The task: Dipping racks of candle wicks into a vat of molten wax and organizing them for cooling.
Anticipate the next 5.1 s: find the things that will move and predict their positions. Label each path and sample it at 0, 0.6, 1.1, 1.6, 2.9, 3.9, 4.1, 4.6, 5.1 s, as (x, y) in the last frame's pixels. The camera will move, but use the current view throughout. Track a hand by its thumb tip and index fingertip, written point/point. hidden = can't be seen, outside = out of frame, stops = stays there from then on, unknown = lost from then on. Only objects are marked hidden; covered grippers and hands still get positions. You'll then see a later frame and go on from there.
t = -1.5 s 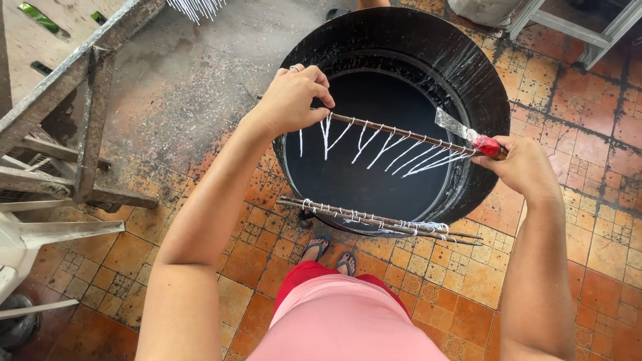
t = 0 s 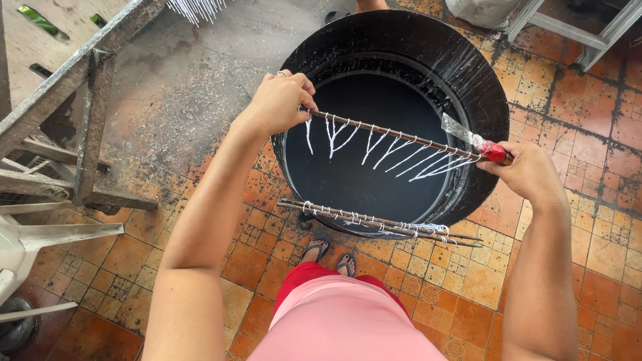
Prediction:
wooden rod with white wicks: (391, 132) (395, 126) (406, 108) (407, 109) (439, 61) (441, 58) (444, 62) (457, 60) (456, 61)
red-handled metal scraper: (478, 142) (486, 137) (535, 149) (543, 131) (457, 162) (442, 153) (453, 125) (412, 148) (428, 130)
left hand: (310, 118)/(316, 113) (293, 104)/(299, 104) (288, 93)/(291, 95) (290, 96)/(291, 98) (293, 66)/(296, 73) (300, 73)/(305, 80) (306, 80)/(310, 86) (311, 85)/(315, 91) (311, 87)/(315, 94)
right hand: (480, 166)/(480, 158) (487, 157)/(491, 156) (521, 163)/(513, 164) (529, 148)/(511, 145) (454, 168)/(452, 185) (438, 165)/(443, 175) (447, 141)/(442, 154) (408, 160)/(416, 170) (423, 144)/(428, 153)

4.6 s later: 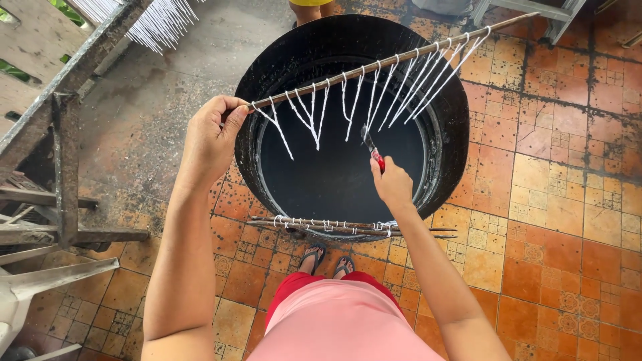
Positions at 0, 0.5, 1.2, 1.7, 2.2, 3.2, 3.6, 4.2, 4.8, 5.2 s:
wooden rod with white wicks: (379, 64) (379, 66) (376, 65) (381, 66) (389, 70) (411, 74) (420, 74) (414, 71) (423, 71) (428, 73)
red-handled metal scraper: (373, 149) (373, 134) (359, 171) (337, 159) (362, 148) (364, 164) (351, 160) (355, 172) (334, 172) (357, 193)
left hand: (240, 108)/(247, 113) (241, 110)/(249, 115) (247, 113)/(254, 118) (254, 115)/(261, 119) (265, 119)/(271, 123) (288, 118)/(294, 124) (291, 119)/(298, 124) (291, 116)/(298, 122) (297, 115)/(303, 120) (297, 116)/(301, 121)
right hand: (371, 162)/(381, 171) (369, 148)/(378, 156) (358, 181)/(373, 187) (337, 171)/(351, 178) (359, 165)/(368, 175) (363, 180)/(376, 186) (350, 171)/(364, 175) (354, 187)/(367, 185) (335, 183)/(348, 180) (371, 215)/(380, 207)

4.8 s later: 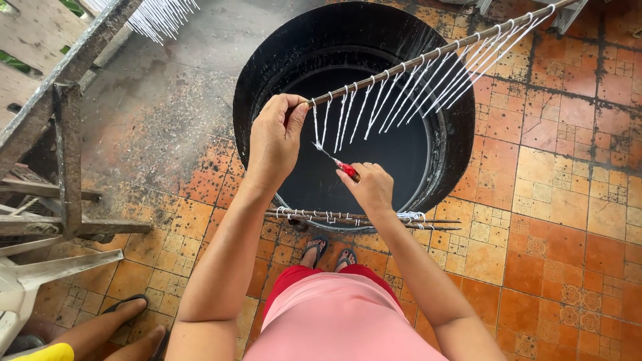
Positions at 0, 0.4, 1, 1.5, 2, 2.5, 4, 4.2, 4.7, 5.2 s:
wooden rod with white wicks: (431, 55) (437, 58) (428, 75) (436, 70) (449, 58) (446, 54) (422, 68) (420, 72) (407, 86) (404, 92)
red-handled metal scraper: (338, 162) (361, 184) (382, 88) (432, 120) (379, 150) (433, 156) (519, 53) (511, 57) (427, 94) (423, 100)
left hand: (301, 102)/(307, 108) (301, 103)/(305, 108) (301, 113)/(306, 118) (300, 110)/(305, 115) (298, 102)/(303, 108) (299, 96)/(304, 101) (285, 111)/(288, 114) (286, 112)/(290, 116) (294, 110)/(301, 115) (298, 113)/(304, 120)
right hand: (339, 174)/(352, 171) (375, 206)/(385, 198) (363, 117)/(363, 111) (419, 141)/(411, 140) (376, 162)/(385, 167) (425, 178)/(435, 181) (478, 74)/(482, 69) (475, 77)/(476, 74) (402, 114)/(402, 112) (396, 124)/(396, 123)

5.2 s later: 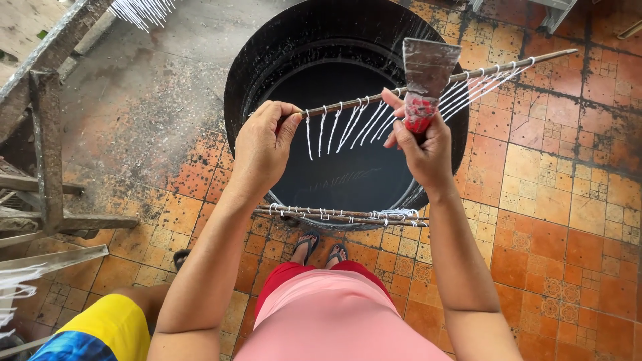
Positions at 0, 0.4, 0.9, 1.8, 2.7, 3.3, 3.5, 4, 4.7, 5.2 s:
wooden rod with white wicks: (403, 90) (429, 85) (412, 89) (452, 50) (455, 64) (447, 94) (454, 98) (454, 107) (452, 100) (260, 45)
red-handled metal scraper: (422, 98) (392, 109) (427, 122) (363, 170) (395, 175) (425, 162) (445, 167) (481, 168) (559, 169) (495, 74)
left hand: (294, 110)/(299, 116) (298, 111)/(303, 118) (298, 110)/(305, 117) (292, 86)/(298, 94) (292, 101)/(298, 107) (304, 128)/(309, 134) (305, 133)/(310, 138) (307, 138)/(312, 141) (298, 140)/(302, 143) outside
right hand: (395, 123)/(394, 121) (377, 132)/(374, 129) (402, 139)/(396, 137) (365, 178)/(375, 183) (392, 197)/(401, 196) (391, 176)/(388, 188) (406, 174)/(402, 188) (442, 171)/(435, 185) (524, 144)/(522, 148) (502, 49)/(491, 52)

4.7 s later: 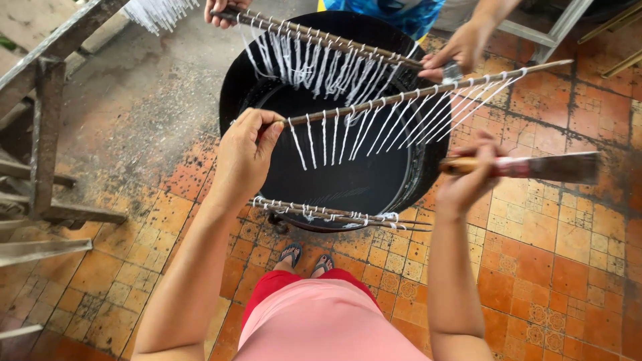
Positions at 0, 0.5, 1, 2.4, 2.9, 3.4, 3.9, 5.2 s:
wooden rod with white wicks: (416, 93) (250, 36) outside outside outside outside outside hidden
red-handled metal scraper: (517, 167) (467, 84) (175, 11) outside outside outside outside (175, 342)
left hand: (277, 121)/(281, 125) outside outside outside outside outside outside (129, 102)/(128, 99)
right hand: (486, 143)/(485, 148) (473, 62)/(464, 64) outside outside outside outside outside (152, 328)/(159, 341)

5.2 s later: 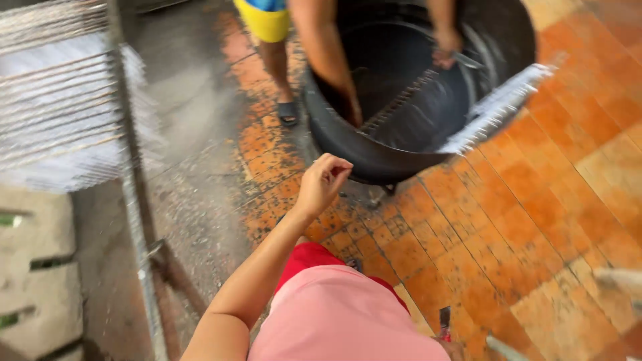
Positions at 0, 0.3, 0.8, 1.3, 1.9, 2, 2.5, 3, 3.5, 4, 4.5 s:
red-handled metal scraper: (445, 329) (452, 327) (551, 210) (550, 105) (546, 114) (546, 116) (552, 110) (555, 78) (499, 65) (520, 58) (532, 47)
wooden rod with white wicks: (497, 112) (497, 112) (497, 112) (499, 105) (501, 108) (499, 111) (422, 34) (428, 3) outside (441, 8) (418, 35)
left hand: (347, 169)/(348, 166) (465, 143)/(468, 143) (498, 116)/(492, 106) (511, 100)/(500, 97) (513, 109)/(505, 109) (509, 109)/(501, 110) (427, 37)/(418, 38) (428, 5)/(421, 6) outside (445, 10)/(436, 15) (414, 39)/(409, 33)
right hand: (424, 339)/(432, 342) (439, 329)/(442, 338) (532, 200)/(523, 196) (531, 109)/(524, 79) (528, 122)/(519, 94) (528, 122)/(518, 94) (532, 116)/(524, 93) (547, 77)/(545, 65) (521, 60)/(513, 58) (540, 63)/(543, 60) (532, 62)/(531, 58)

